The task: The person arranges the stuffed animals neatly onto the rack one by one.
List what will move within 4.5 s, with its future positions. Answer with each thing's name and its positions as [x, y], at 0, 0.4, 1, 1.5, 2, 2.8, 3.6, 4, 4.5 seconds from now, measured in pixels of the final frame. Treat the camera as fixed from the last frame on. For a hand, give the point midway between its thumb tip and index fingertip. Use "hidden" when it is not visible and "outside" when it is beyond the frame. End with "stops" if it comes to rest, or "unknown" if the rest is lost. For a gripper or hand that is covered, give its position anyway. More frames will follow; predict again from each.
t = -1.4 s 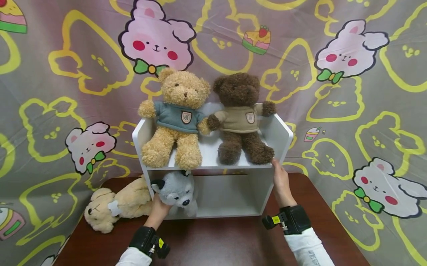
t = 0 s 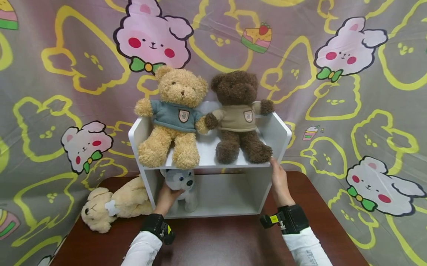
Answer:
left hand: [177, 183] [174, 198] [173, 210] [168, 219] [157, 221] [147, 219] [135, 211] [128, 207] [119, 206]

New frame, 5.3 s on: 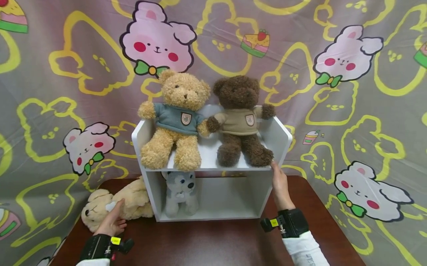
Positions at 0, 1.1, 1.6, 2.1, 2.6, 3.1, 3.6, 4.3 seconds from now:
cream puppy plush: [117, 205] hidden hidden hidden [109, 200] [106, 197] [106, 202] [115, 216]

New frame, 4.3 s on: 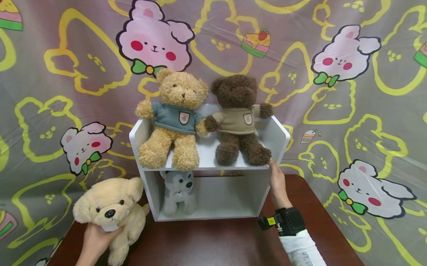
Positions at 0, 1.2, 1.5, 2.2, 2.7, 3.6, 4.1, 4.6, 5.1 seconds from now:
cream puppy plush: [113, 216] [130, 221] [134, 222] [143, 222] [151, 220] [178, 213] [188, 209] [198, 205] [205, 203]
left hand: [113, 221] [127, 233] [132, 234] [142, 232] [154, 227] [180, 218] [190, 213] [201, 209] [211, 203]

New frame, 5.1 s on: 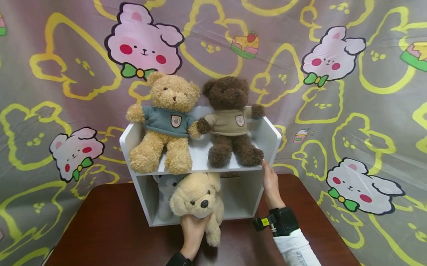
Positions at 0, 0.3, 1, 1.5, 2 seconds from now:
cream puppy plush: [199, 205] [204, 202] [209, 199] [218, 197] [221, 194]
left hand: [205, 205] [209, 200] [214, 200] [224, 200] [223, 192]

